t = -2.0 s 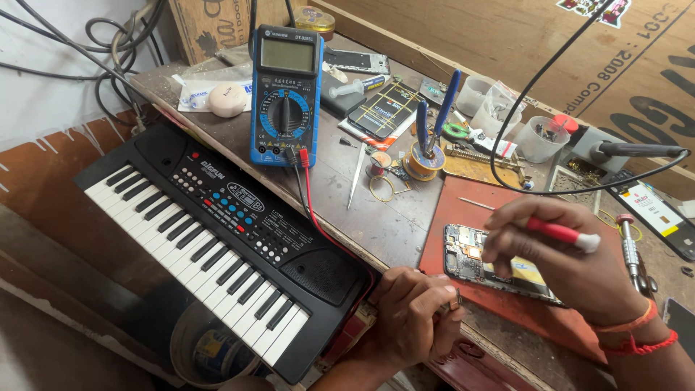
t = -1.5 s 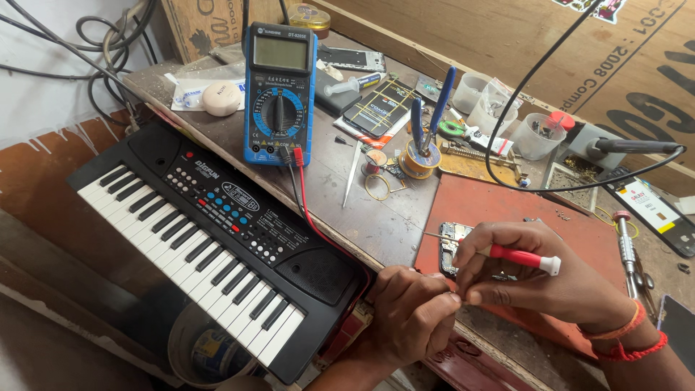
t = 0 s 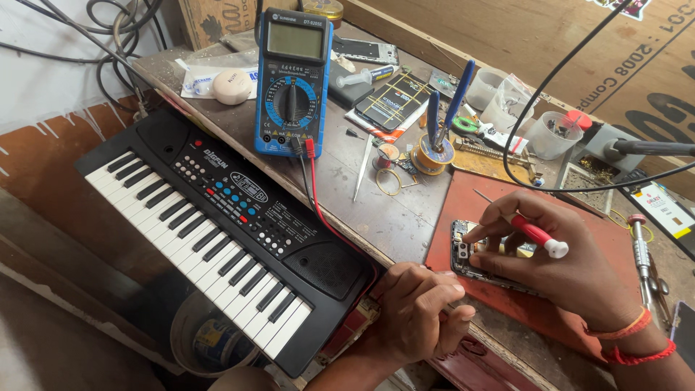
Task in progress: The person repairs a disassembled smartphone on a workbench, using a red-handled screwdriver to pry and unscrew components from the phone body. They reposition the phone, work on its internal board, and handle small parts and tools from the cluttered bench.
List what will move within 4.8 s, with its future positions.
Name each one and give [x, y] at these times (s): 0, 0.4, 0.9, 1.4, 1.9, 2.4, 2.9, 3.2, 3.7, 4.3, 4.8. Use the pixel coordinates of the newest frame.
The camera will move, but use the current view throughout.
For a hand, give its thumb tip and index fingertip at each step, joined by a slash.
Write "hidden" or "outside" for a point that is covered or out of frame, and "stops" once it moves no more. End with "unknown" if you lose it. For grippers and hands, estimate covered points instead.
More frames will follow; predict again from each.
red-handled screwdriver: [528, 228] [530, 232] [530, 234] [537, 237] [531, 242] [529, 247] [539, 249] [536, 250] [554, 253] [536, 261] [537, 265]
small copper-backed camera module: [460, 303] [461, 307] [463, 308] [464, 312] [466, 313] [466, 313] [465, 318] [466, 319] [467, 324] [463, 326] [462, 329]
left hand: [471, 309]/[454, 289] [475, 311]/[461, 291] [479, 311]/[464, 292] [479, 317]/[464, 298] [484, 318]/[466, 296] [484, 320]/[467, 296] [483, 326]/[466, 300] [484, 327]/[466, 300] [488, 330]/[469, 303] [484, 329]/[465, 305] [482, 334]/[461, 306]
right hand: [480, 258]/[484, 230] [483, 263]/[489, 237] [483, 265]/[487, 238] [486, 262]/[491, 239] [487, 271]/[483, 247] [487, 273]/[489, 244] [498, 269]/[490, 251] [499, 268]/[489, 251] [516, 264]/[504, 249] [505, 274]/[490, 261] [501, 276]/[490, 262]

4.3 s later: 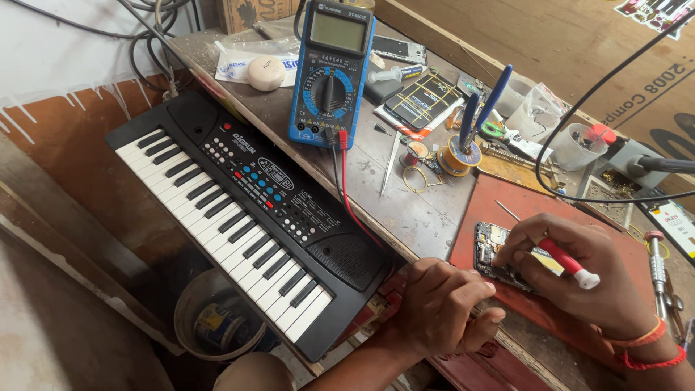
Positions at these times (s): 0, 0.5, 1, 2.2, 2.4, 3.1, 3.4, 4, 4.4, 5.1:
red-handled screwdriver: [556, 252] [557, 256] [554, 254] [562, 265] [562, 272] [570, 265] [593, 246] [592, 243] [591, 264] [563, 267]
opened smartphone with exposed board: [519, 263] [519, 263] [519, 263] [519, 263] [519, 263] [519, 263] [519, 263] [519, 263] [504, 269] [497, 265]
left hand: [503, 312]/[485, 287] [500, 316]/[482, 288] [501, 315]/[482, 287] [500, 324]/[484, 299] [501, 326]/[484, 298] [500, 312]/[487, 298] [513, 253]/[497, 254] [489, 278]/[482, 268] [490, 274]/[475, 268] [490, 268]/[491, 259]
right hand: [523, 264]/[510, 249] [520, 265]/[510, 251] [523, 268]/[508, 249] [526, 266]/[521, 254] [524, 266]/[515, 253] [539, 247]/[531, 234] [547, 239]/[538, 234] [546, 235]/[548, 245] [538, 247]/[550, 244] [538, 265]/[546, 229]

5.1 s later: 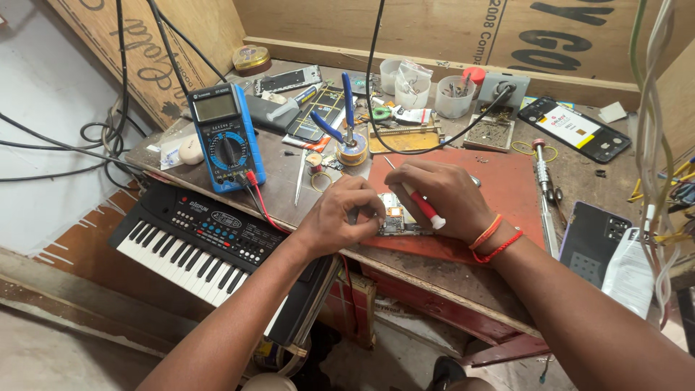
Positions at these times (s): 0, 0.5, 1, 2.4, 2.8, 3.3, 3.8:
red-handled screwdriver: [420, 202] [420, 199] [419, 189] [393, 208] [392, 211] [387, 201] [383, 207]
opened smartphone with exposed board: [408, 216] [403, 213] [405, 210] [385, 209] [381, 210] [380, 208] [374, 207]
left hand: [377, 224]/[376, 217] [374, 223]/[375, 213] [367, 220]/[366, 211] [343, 224]/[332, 221] [341, 221]/[343, 217] [340, 221]/[334, 221] [336, 220]/[338, 215]
right hand: [408, 207]/[393, 181] [406, 203]/[389, 177] [393, 185]/[382, 168] [380, 216]/[368, 205] [379, 216]/[365, 205] [377, 209]/[357, 199] [372, 213]/[356, 208]

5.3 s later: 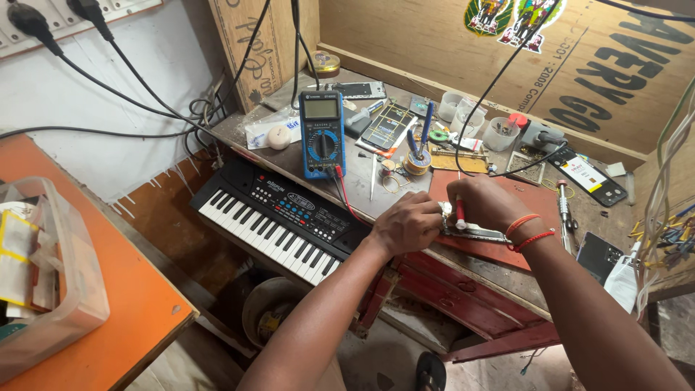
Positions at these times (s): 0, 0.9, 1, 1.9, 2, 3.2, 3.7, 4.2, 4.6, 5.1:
red-handled screwdriver: [459, 209] [457, 212] [457, 213] [446, 214] [444, 212] [448, 209] [451, 211] [446, 214] [445, 211] [456, 210]

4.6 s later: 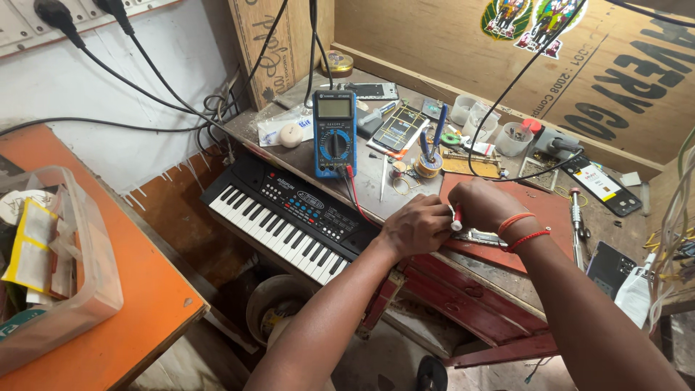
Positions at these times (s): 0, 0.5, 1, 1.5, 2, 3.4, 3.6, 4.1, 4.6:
red-handled screwdriver: [456, 215] [467, 214] [488, 247] [496, 239] [483, 241] [485, 238] [481, 239] [489, 237] [484, 242]
right hand: [464, 222]/[463, 212] [470, 212]/[471, 209] [474, 238]/[468, 228] [476, 218]/[472, 212] [468, 228]/[465, 222] [472, 226]/[466, 219] [468, 228]/[463, 222] [474, 223]/[471, 218] [470, 231]/[462, 222]

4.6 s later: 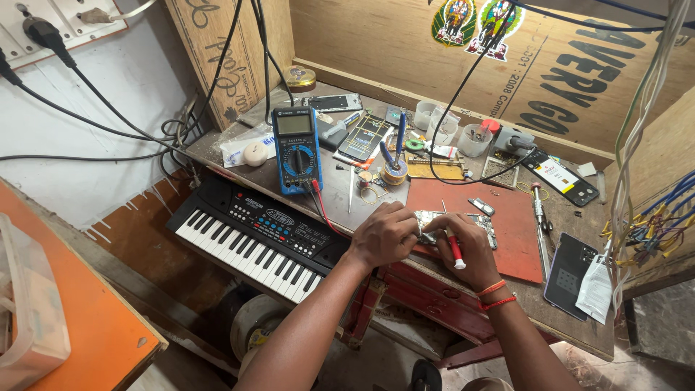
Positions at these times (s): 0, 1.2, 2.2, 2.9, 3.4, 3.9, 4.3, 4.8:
left hand: [411, 232]/[408, 234] [416, 228]/[412, 227] [413, 232]/[411, 232] [418, 228]/[415, 228] [419, 234]/[419, 225] [420, 233]/[417, 225] [424, 234]/[418, 221] [418, 235]/[423, 222]

